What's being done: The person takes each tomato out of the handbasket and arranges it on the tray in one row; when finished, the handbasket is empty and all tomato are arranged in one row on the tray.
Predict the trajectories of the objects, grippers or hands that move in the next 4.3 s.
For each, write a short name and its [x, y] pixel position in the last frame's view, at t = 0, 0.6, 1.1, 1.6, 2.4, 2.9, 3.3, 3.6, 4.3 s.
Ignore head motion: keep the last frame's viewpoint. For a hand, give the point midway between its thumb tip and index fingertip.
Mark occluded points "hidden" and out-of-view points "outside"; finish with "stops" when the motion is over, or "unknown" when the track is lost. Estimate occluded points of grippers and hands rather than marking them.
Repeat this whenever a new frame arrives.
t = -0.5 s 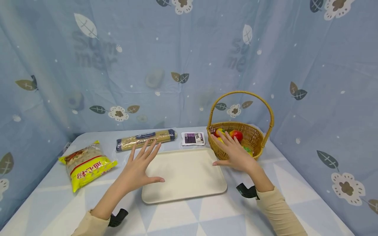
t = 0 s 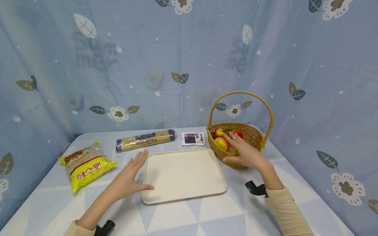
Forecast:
yellow-red tomato with green stem: [245, 152] [245, 152] [245, 152] [243, 152] [242, 151] [243, 148] [243, 144] [242, 143] [241, 141]
left hand: [149, 170] [143, 178] [142, 182] stops
right hand: [223, 148] [236, 144] [243, 145] [243, 149] [240, 151] [241, 145] [241, 140] [241, 140] [239, 138]

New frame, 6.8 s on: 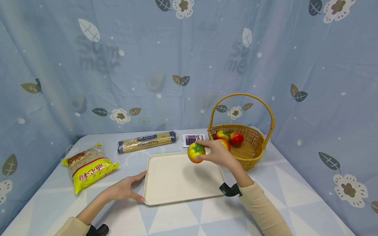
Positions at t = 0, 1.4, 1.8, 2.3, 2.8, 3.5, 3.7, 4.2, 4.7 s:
yellow-red tomato with green stem: [196, 153] [166, 169] [159, 172] stops
right hand: [194, 151] [163, 166] [155, 169] [152, 169] [153, 169] [156, 167] [159, 167] [168, 166] [179, 165]

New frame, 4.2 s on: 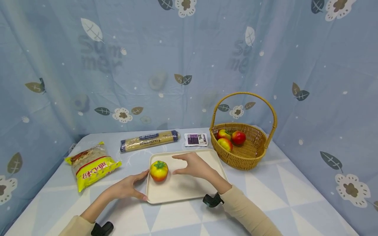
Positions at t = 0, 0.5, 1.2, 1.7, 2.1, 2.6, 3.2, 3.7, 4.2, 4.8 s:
right hand: [170, 165] [181, 164] [189, 160] [199, 150] [207, 144] [215, 142] [219, 142] [222, 142] [224, 145] [227, 145]

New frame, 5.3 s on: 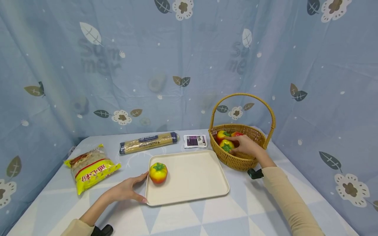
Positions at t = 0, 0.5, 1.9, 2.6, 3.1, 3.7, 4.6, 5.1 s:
yellow-red tomato with green stem: [227, 146] [227, 147] [229, 138] [226, 136] [220, 139] [210, 144] [195, 151] [188, 155]
right hand: [226, 146] [227, 147] [231, 138] [228, 136] [221, 138] [210, 144] [196, 151] [189, 155]

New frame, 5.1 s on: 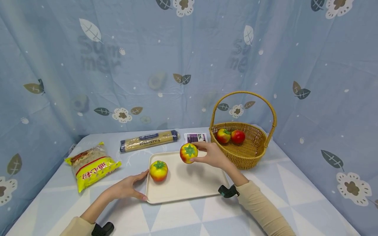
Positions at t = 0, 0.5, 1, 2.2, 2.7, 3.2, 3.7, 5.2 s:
yellow-red tomato with green stem: [189, 153] [185, 159] [181, 165] [176, 168] stops
right hand: [189, 153] [185, 158] [180, 163] [176, 166] [177, 166] [177, 166] [176, 167] [186, 154]

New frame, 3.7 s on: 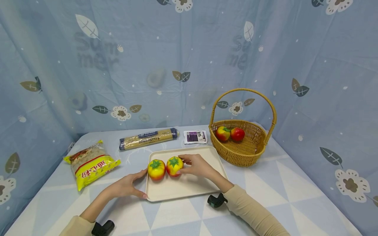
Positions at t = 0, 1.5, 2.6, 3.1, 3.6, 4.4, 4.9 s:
right hand: [176, 165] [186, 153] [203, 141] [210, 137] [218, 134] [230, 125] [230, 120]

